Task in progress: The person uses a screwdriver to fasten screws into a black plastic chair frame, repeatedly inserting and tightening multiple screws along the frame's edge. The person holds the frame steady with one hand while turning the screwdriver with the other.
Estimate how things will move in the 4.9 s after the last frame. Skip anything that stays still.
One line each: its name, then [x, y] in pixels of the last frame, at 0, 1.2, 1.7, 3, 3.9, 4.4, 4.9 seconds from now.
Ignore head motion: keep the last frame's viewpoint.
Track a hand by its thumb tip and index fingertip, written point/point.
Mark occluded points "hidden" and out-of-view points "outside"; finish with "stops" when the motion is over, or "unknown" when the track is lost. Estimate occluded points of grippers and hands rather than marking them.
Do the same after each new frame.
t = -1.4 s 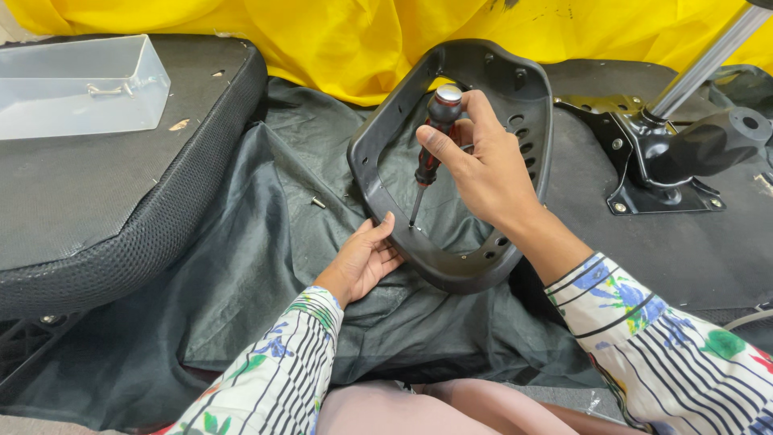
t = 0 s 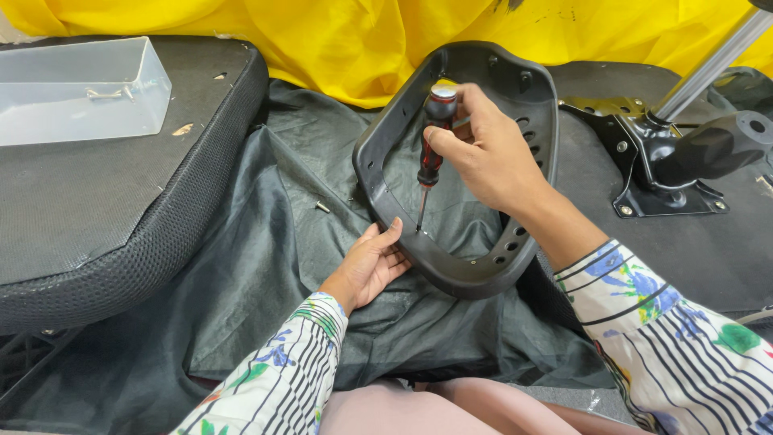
red and black screwdriver: [431, 157] [411, 165] [422, 161] stops
right hand: [432, 135]/[442, 110] [394, 143]/[388, 93] [406, 123]/[408, 85] [418, 107]/[409, 91] [426, 98]/[415, 64] [421, 103]/[421, 78] [412, 109]/[418, 86]

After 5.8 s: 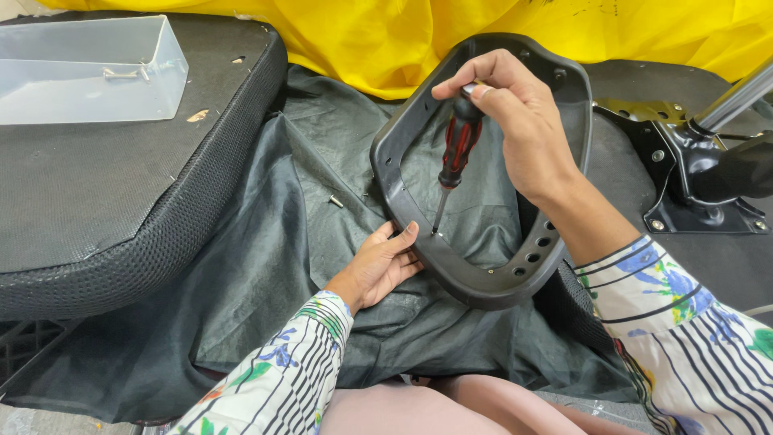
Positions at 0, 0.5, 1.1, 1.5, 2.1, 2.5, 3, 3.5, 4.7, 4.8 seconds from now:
right hand: [477, 94]/[457, 86] [458, 90]/[440, 85] [456, 94]/[446, 81] [450, 96]/[444, 80] [471, 90]/[440, 85] [469, 87]/[442, 78] [454, 103]/[455, 91] [453, 104]/[446, 84] [442, 100]/[435, 90] [447, 90]/[430, 79]

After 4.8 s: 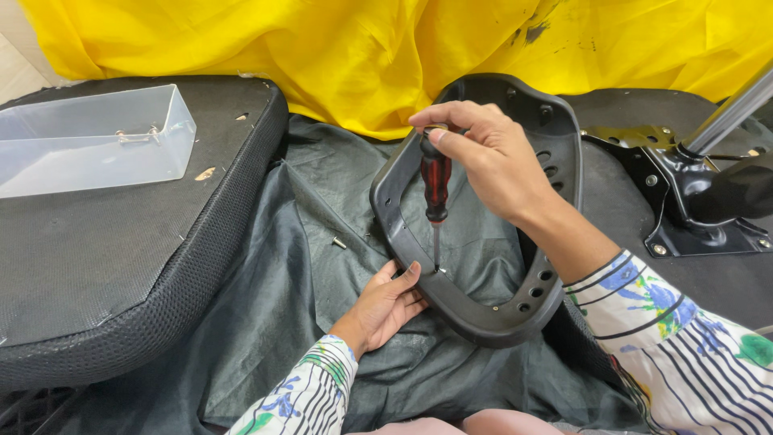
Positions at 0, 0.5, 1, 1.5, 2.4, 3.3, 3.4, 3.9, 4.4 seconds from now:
right hand: [434, 138]/[419, 128] [438, 137]/[419, 135] [430, 145]/[427, 139] [422, 152]/[417, 139] [419, 158]/[412, 150] [416, 171]/[401, 160] [411, 184]/[399, 166] [428, 167]/[405, 139] [430, 177]/[409, 131]

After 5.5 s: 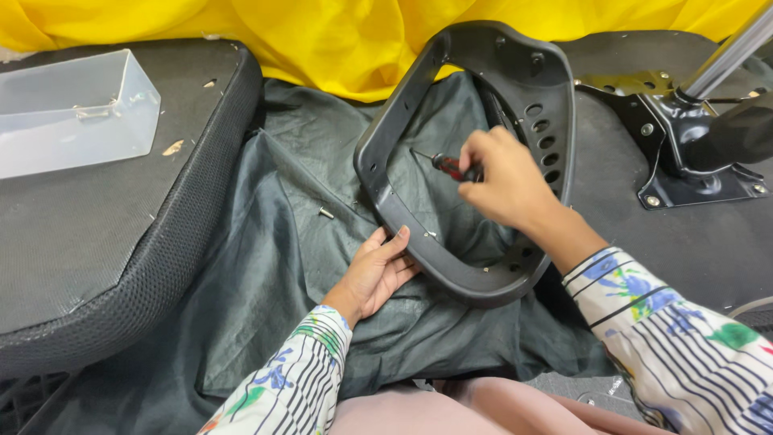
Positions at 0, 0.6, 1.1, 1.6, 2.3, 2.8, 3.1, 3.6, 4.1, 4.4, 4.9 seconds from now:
red and black screwdriver: [454, 167] [417, 192] [417, 192] [417, 192] [417, 192] [417, 192] [417, 192] [417, 192] [417, 192] [423, 194] [430, 196]
small silver screw: [430, 234] [430, 234] [430, 233] [427, 231] [423, 229] [424, 229] [420, 217] [373, 187] [348, 196] [350, 197] hidden
left hand: [402, 228]/[412, 225] [406, 228]/[414, 221] [405, 229]/[415, 222] [406, 228]/[414, 221] [406, 228]/[416, 220] [405, 229]/[414, 221] [408, 231]/[417, 224] [378, 205]/[385, 210] [348, 193]/[358, 196] [351, 196]/[353, 193] [356, 196]/[357, 191]
right hand: [467, 187]/[470, 166] [436, 222]/[438, 220] [431, 237]/[434, 231] [435, 236]/[432, 231] [430, 230]/[425, 225] [433, 237]/[426, 227] [422, 223]/[422, 212] [376, 189]/[375, 181] [350, 194]/[349, 173] [375, 174]/[364, 153] [419, 200]/[430, 174]

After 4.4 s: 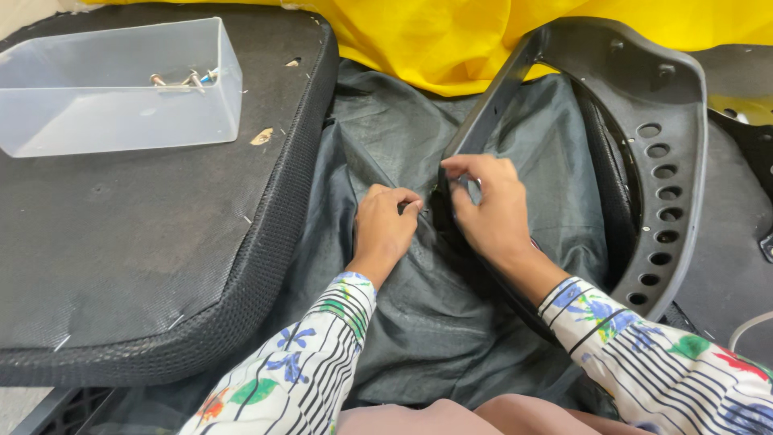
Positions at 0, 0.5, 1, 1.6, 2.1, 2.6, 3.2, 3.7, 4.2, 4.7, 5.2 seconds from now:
red and black screwdriver: [512, 220] [502, 213] [526, 206] [601, 211] [630, 219] [689, 185] [699, 167] [700, 178] [686, 163] [649, 156] [706, 145]
black plastic chair armrest frame: [572, 181] [572, 181] [564, 192] [596, 198] [597, 196] [573, 191] [578, 195] [600, 177] [623, 170] [611, 172] [627, 171]
small silver screw: [418, 205] hidden hidden hidden hidden hidden hidden hidden [495, 276] stops
small silver screw: [587, 318] [587, 318] [587, 318] [587, 318] [587, 318] [587, 318] [587, 310] [536, 281] [533, 231] [529, 234] [526, 236]
left hand: [418, 203]/[419, 200] [423, 204]/[423, 197] [452, 188]/[444, 159] [566, 215]/[543, 213] [511, 201]/[501, 216] [521, 250]/[476, 251] [521, 232]/[502, 217] [504, 190]/[490, 167] [512, 97]/[519, 134] [475, 197]/[478, 211] [476, 172]/[485, 195]
right hand: [457, 188]/[449, 163] [484, 212]/[498, 184] [509, 194]/[529, 186] [594, 186]/[645, 138] [587, 218]/[603, 193] [656, 172]/[668, 163] [671, 161]/[681, 150] [660, 177]/[674, 173] [653, 162]/[667, 180] [625, 155]/[655, 162] [693, 126]/[694, 128]

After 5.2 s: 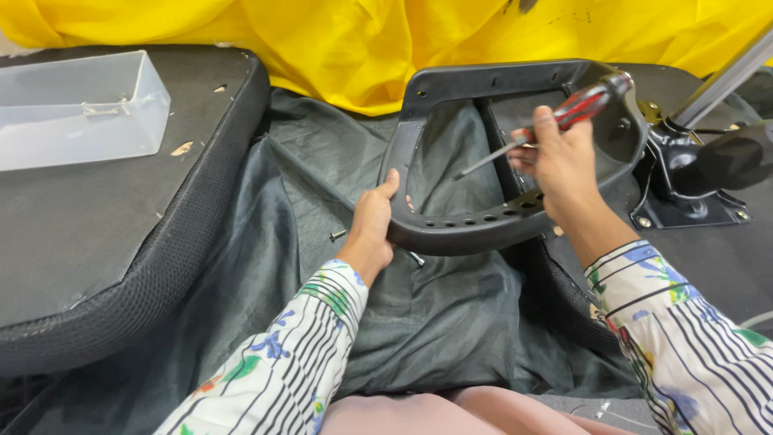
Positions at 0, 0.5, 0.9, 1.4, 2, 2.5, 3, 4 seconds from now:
red and black screwdriver: [550, 123] [495, 127] [480, 121] [444, 110] [440, 112] [443, 114] [444, 113] [474, 108]
left hand: [391, 167]/[404, 188] [389, 170]/[393, 193] [393, 173]/[387, 197] [402, 179]/[390, 198] [401, 181]/[390, 199] [401, 182]/[393, 202] [401, 182]/[394, 200] [405, 194]/[410, 210]
right hand: [544, 112]/[551, 117] [483, 124]/[493, 119] [463, 121]/[478, 109] [440, 112]/[445, 88] [450, 99]/[444, 80] [458, 96]/[453, 76] [448, 78]/[452, 73] [510, 77]/[504, 49]

